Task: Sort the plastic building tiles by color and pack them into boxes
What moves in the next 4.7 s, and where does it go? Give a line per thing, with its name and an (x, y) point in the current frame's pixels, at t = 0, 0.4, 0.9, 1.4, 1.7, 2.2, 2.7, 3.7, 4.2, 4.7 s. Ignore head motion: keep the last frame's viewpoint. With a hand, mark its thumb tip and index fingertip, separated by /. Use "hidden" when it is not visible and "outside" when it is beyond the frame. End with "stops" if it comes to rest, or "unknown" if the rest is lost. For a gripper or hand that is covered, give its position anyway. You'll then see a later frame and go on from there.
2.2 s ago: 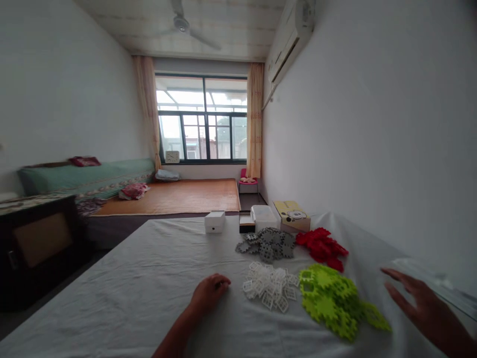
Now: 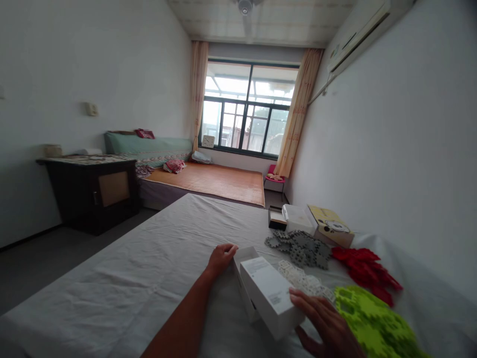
white phone box base: (245, 273) (255, 285) (258, 287) (256, 287) (252, 286) (249, 284) (251, 285) (262, 291) (261, 291) (257, 290)
white phone box lid with label: (270, 292) (286, 267) (251, 237) stops
bunch of lime green tiles: (366, 314) (366, 314) (366, 314) (366, 314) (366, 314) (369, 313) (363, 309) (328, 278) (256, 277) (253, 281)
left hand: (237, 247)/(238, 253) (239, 247)/(236, 258) (240, 252)/(240, 258) (244, 254)/(245, 257) (245, 254)/(245, 257) (246, 254)/(245, 256) (245, 254)/(245, 257) (241, 257)/(242, 262) (242, 253)/(238, 265) (243, 254)/(237, 265)
right hand: (306, 323)/(294, 300) (318, 301)/(322, 276) (268, 234)/(269, 238) (370, 287)/(365, 279) (360, 332)/(355, 299) (387, 328)/(388, 298) (381, 327)/(377, 302) (324, 286)/(324, 268) (267, 290)/(264, 273) (265, 281)/(256, 268)

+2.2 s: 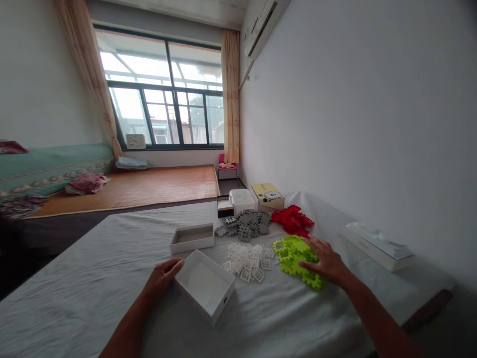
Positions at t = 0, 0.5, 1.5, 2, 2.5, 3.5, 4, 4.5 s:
bunch of lime green tiles: (296, 256) (293, 255) (258, 249) (195, 283) (193, 288) (204, 287) stops
left hand: (185, 263)/(189, 263) (184, 264)/(189, 265) (182, 268)/(187, 271) (181, 264)/(182, 278) stops
right hand: (304, 261)/(304, 239) (302, 262)/(299, 245) (254, 259)/(254, 243) (206, 290)/(203, 274) (204, 282)/(195, 274) (280, 259)/(279, 245) unknown

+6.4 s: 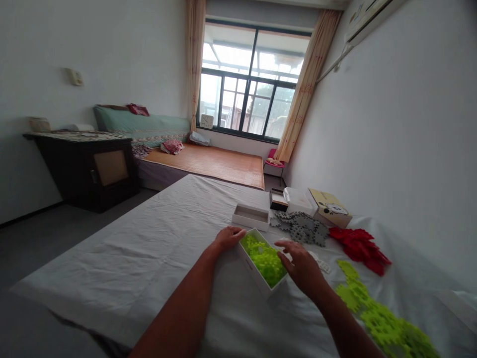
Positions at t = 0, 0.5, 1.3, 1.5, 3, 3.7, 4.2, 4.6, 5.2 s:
bunch of lime green tiles: (402, 335) (402, 335) (391, 324) (391, 319) (259, 253) (265, 257) stops
bunch of lime green tiles: (358, 301) (358, 301) (358, 301) (358, 301) (358, 301) (350, 292) (347, 289) (346, 293) (344, 292)
left hand: (245, 231)/(240, 242) (245, 231)/(240, 241) (249, 230)/(245, 240) (249, 230)/(245, 240) (247, 232)/(245, 238) stops
right hand: (279, 255)/(274, 246) (282, 263)/(277, 254) (376, 328)/(369, 290) (377, 320)/(376, 301) (254, 262)/(250, 254) (346, 300)/(349, 275) (347, 300)/(349, 287) (347, 291)/(349, 282) (338, 296)/(339, 280)

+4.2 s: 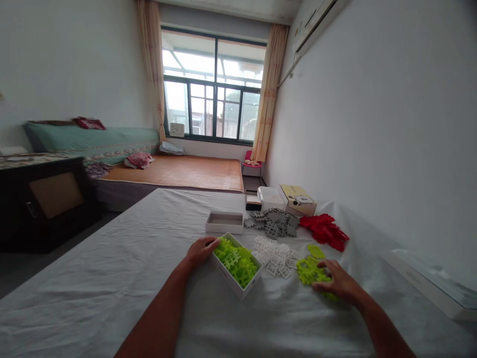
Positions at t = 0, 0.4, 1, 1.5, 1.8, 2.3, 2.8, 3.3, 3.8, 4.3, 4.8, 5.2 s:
bunch of lime green tiles: (315, 273) (313, 277) (311, 278) (329, 282) (286, 252) (233, 259) (231, 259) (231, 257) (225, 254) (221, 256) (233, 259) (233, 263)
left hand: (220, 241)/(222, 243) (220, 240)/(221, 244) (220, 241)/(222, 244) (220, 242)/(221, 246) (220, 242)/(221, 246) (218, 236)/(224, 238) (217, 235)/(225, 239) (218, 235)/(225, 238) (217, 232)/(222, 232) (214, 229)/(221, 230) (209, 228)/(217, 229) (228, 243)/(231, 244)
right hand: (316, 284)/(318, 271) (315, 275)/(317, 266) (308, 282)/(309, 267) (318, 277)/(321, 268) (280, 249)/(285, 239) (243, 259)/(242, 258) (234, 277)/(236, 264) (234, 244)/(233, 243) (226, 257)/(223, 249) (214, 274)/(209, 261) (230, 238)/(230, 240) (232, 264)/(228, 258)

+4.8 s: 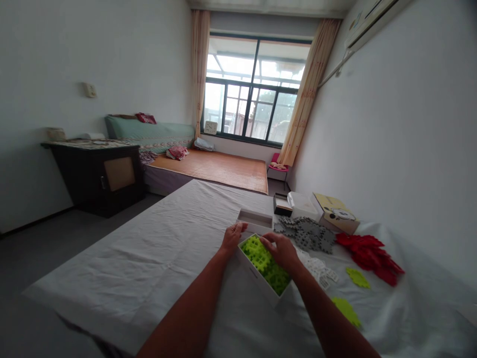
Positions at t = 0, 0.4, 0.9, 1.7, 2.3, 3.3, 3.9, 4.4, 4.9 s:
white phone box lid with label: (254, 221) (254, 221) (254, 221) (254, 221) (254, 221) (254, 221) (273, 228) (269, 250) (269, 258)
pair of lime green tiles: (347, 311) (347, 311) (348, 314) (359, 286) (288, 277) (276, 277) (276, 277) hidden hidden
left hand: (242, 223)/(248, 225) (261, 242)/(263, 244) (254, 231)/(256, 232) (253, 234)/(256, 236) (252, 234)/(255, 237) (252, 231)/(257, 234) (235, 219)/(241, 222) (247, 224)/(254, 221) (243, 222)/(252, 226)
right hand: (264, 238)/(262, 240) (265, 264)/(261, 257) (339, 300)/(341, 291) (352, 280)/(358, 275) (287, 274)/(283, 265) (270, 232)/(265, 229) (297, 222)/(300, 238) (289, 268)/(290, 247) (283, 280)/(290, 251)

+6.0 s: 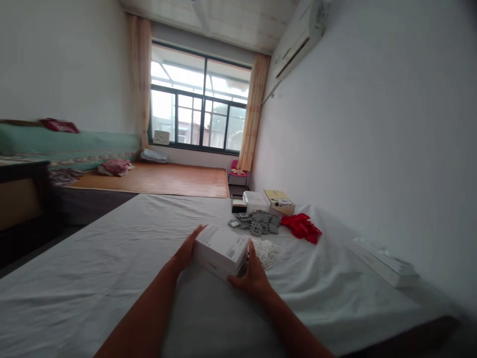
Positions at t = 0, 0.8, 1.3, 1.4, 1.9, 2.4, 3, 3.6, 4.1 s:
white phone box base: (220, 259) (309, 259) (357, 259) (357, 259) (357, 259) (357, 259) hidden hidden hidden
white phone box lid with label: (221, 245) (310, 247) (358, 249) (358, 249) (358, 249) (358, 249) hidden hidden hidden
left hand: (202, 226)/(213, 225) (212, 233)/(215, 237) (224, 245)/(225, 244) (223, 246)/(226, 244) stops

